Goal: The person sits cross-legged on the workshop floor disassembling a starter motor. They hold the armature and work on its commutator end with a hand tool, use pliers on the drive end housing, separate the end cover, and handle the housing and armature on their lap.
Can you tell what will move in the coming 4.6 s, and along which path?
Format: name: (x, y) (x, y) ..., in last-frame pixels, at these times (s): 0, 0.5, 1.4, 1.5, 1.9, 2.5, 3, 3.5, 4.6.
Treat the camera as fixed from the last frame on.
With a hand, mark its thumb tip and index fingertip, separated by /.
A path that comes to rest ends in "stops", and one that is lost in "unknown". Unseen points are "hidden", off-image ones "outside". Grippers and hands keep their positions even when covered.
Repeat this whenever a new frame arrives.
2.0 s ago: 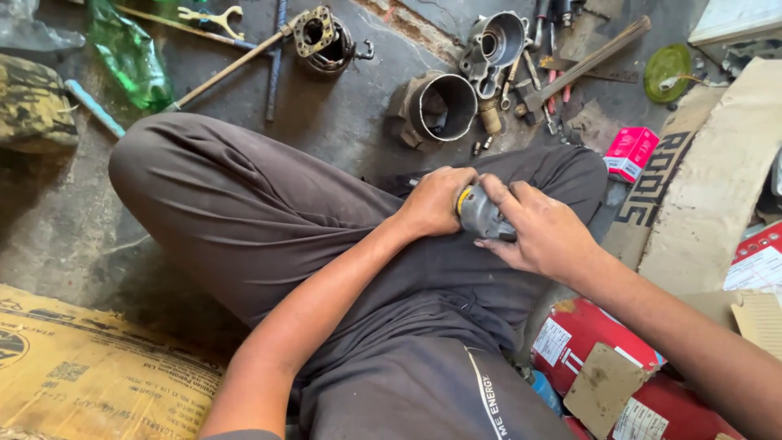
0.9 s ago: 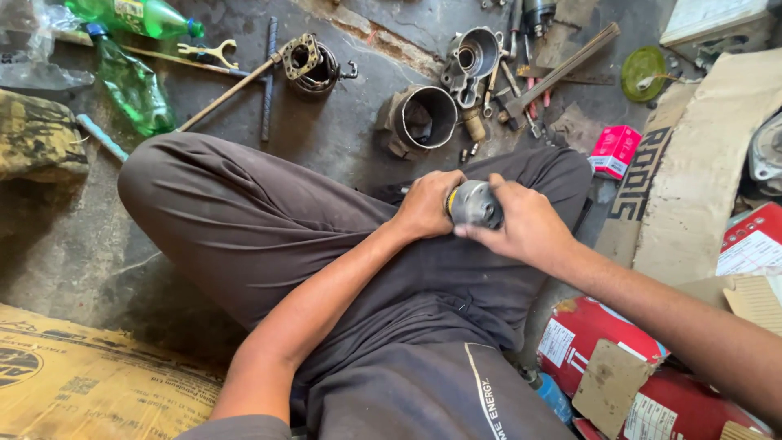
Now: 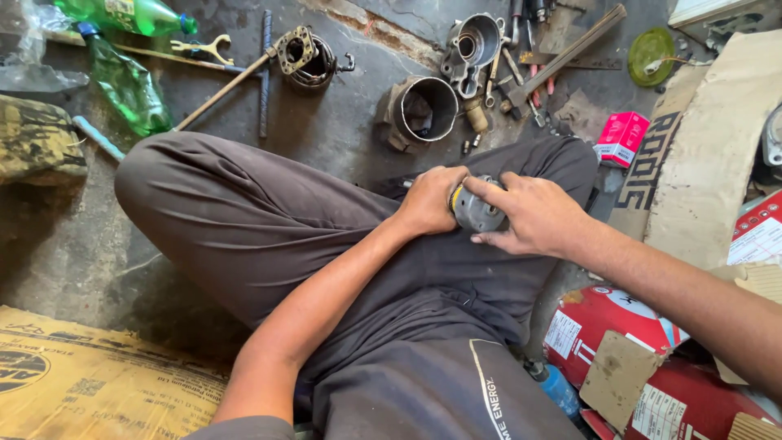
starter motor armature with yellow bands: (448, 198) (443, 200) (448, 195) (444, 197) (446, 198) (449, 200) (450, 205) (449, 203) (433, 182)
round grey metal end cover: (480, 205) (478, 205) (478, 201) (475, 208) (477, 210) (478, 211) (476, 221) (481, 214) (467, 119)
left hand: (463, 208)/(466, 186) (460, 214)/(464, 188) (465, 211)/(467, 185) (461, 211)/(466, 186) (461, 209)/(465, 187) (460, 213)/(469, 188) (464, 216)/(468, 195) (458, 212)/(468, 191) (446, 189)/(440, 160)
right hand: (479, 242)/(468, 179) (458, 217)/(489, 190) (450, 220)/(491, 188) (456, 239)/(489, 168) (465, 242)/(463, 186) (457, 244)/(485, 174) (460, 244)/(492, 190) (464, 230)/(493, 199) (521, 109)/(527, 89)

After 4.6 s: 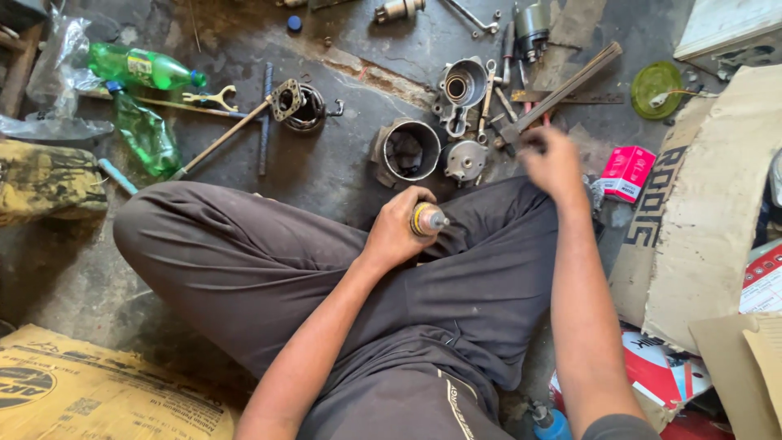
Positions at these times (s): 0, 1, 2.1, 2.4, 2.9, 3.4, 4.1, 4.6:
starter motor armature with yellow bands: (423, 220) (364, 197) (356, 188) (358, 188) (368, 171) (422, 182) (377, 150) (393, 135)
small dark piece of sandpaper: (533, 143) (481, 224) (420, 242) (416, 251) (430, 247) (481, 256) (455, 247) (443, 243)
left hand: (435, 227)/(429, 200) (394, 210)/(400, 201) (391, 199)/(399, 192) (390, 201)/(398, 195) (412, 203)/(418, 197) (458, 145)/(462, 127) (380, 109)/(399, 114) (399, 94)/(415, 92)
right hand: (514, 148)/(519, 128) (471, 227)/(484, 219) (418, 239)/(422, 225) (405, 245)/(411, 236) (422, 244)/(434, 240) (504, 251)/(518, 237) (459, 246)/(472, 238) (459, 225)/(483, 226)

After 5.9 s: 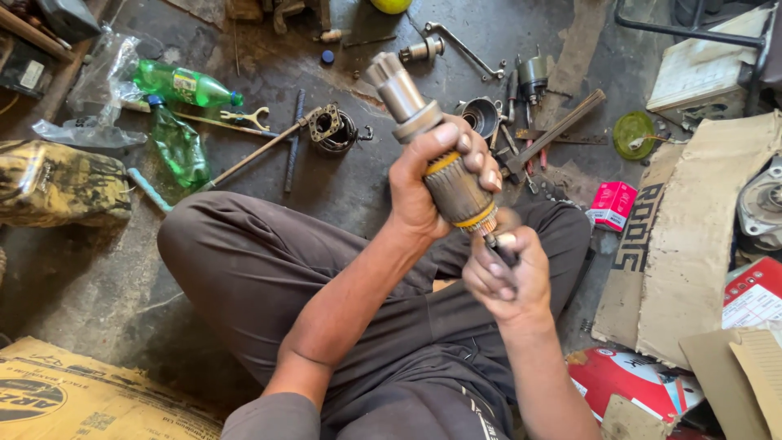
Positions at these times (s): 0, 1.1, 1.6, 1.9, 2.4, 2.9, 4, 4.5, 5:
small dark piece of sandpaper: (501, 252) (481, 268) (477, 255) (503, 260) (491, 253) (494, 249) (498, 259) (480, 257) (490, 250)
left hand: (446, 129)/(461, 143) (440, 133)/(459, 149) (439, 126)/(457, 143) (437, 130)/(458, 147) (436, 131)/(456, 145) (429, 122)/(449, 138) (427, 125)/(449, 142) stops
right hand: (504, 233)/(488, 241) (507, 244)/(512, 235) (493, 237)/(518, 242) (501, 236)/(488, 230) (502, 239)/(502, 225) (491, 232)/(522, 222) (491, 229)/(485, 221) (498, 234)/(519, 222) (485, 242)/(506, 241)

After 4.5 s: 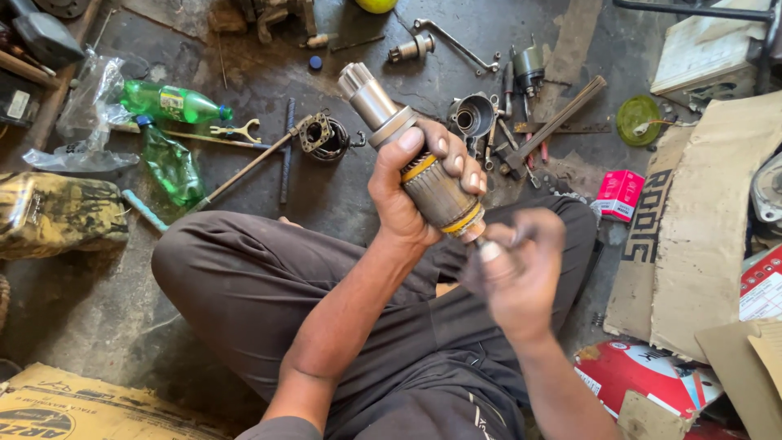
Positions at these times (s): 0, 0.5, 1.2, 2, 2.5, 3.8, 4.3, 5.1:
starter motor armature with yellow bands: (422, 166) (420, 168) (419, 171) (438, 176) (435, 172) (440, 174) (437, 171) (434, 168)
small dark piece of sandpaper: (478, 266) (487, 261) (495, 260) (481, 278) (500, 270) (502, 278) stops
left hand: (410, 138)/(434, 151) (410, 141)/(434, 152) (407, 144)/(432, 162) (429, 147)/(452, 169) (423, 142)/(448, 164) (433, 148)/(459, 170) (431, 144)/(457, 168) (424, 141)/(452, 165)
right hand: (495, 243)/(516, 228) (481, 252)/(503, 251) (481, 251)/(499, 247) (505, 239)/(524, 235) (499, 250)/(497, 236) (508, 260)/(511, 252) (506, 259)/(492, 250) (505, 258)/(485, 242)

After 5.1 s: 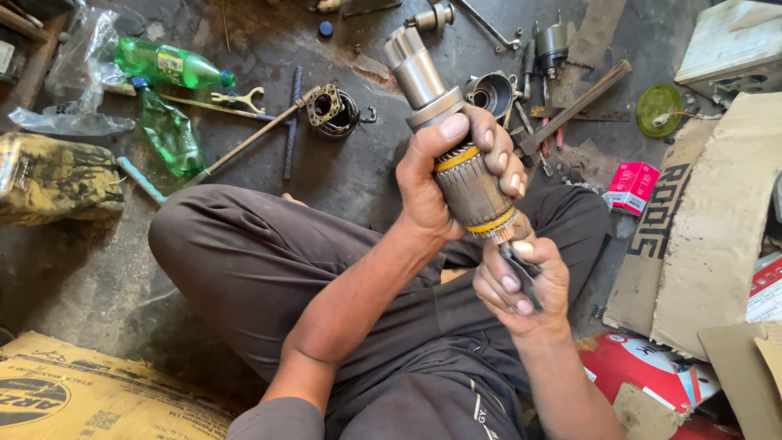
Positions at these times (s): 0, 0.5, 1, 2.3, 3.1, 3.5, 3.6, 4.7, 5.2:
small dark piece of sandpaper: (520, 270) (520, 277) (493, 273) (516, 267) (527, 267) (530, 266) (524, 267) (509, 244) (545, 235)
left hand: (449, 121)/(477, 150) (461, 121)/(483, 146) (463, 117)/(486, 143) (458, 107)/(482, 135) (455, 112)/(482, 140) (456, 110)/(482, 133) (454, 111)/(481, 133) (458, 113)/(476, 128) (469, 98)/(475, 114)
right hand: (526, 252)/(505, 234) (518, 252)/(504, 246) (520, 254)/(524, 244) (517, 245)/(516, 230) (520, 239)/(503, 235) (522, 234)/(523, 227) (519, 235)/(511, 228) (524, 236)/(545, 215) (536, 242)/(534, 214)

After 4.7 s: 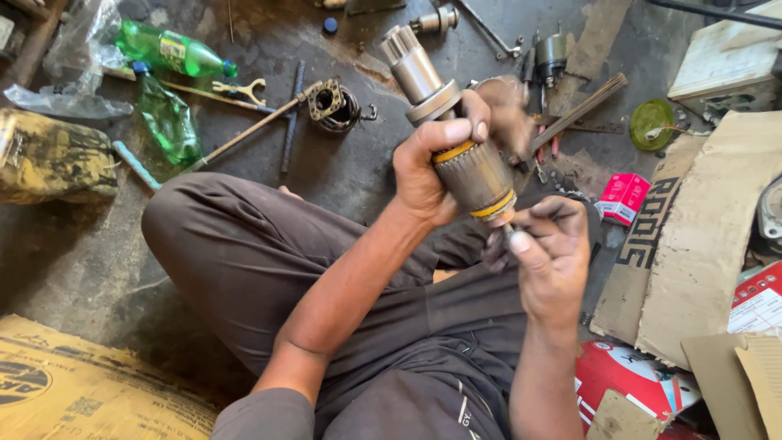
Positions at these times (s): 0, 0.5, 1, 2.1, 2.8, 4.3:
starter motor armature with yellow bands: (453, 144) (460, 142) (463, 143) (467, 141) (475, 148) (473, 146)
small dark piece of sandpaper: (502, 244) (537, 239) (534, 234) (491, 243) (489, 259) (502, 255)
left hand: (458, 111)/(475, 127) (469, 100)/(475, 116) (474, 110)/(479, 119) (484, 115)/(484, 121) (493, 123)/(499, 132) (482, 116)/(492, 124)
right hand: (517, 237)/(539, 217) (529, 245)/(528, 218) (528, 235)/(545, 229) (505, 235)/(512, 229) (504, 240)/(521, 243) (511, 238)/(530, 228)

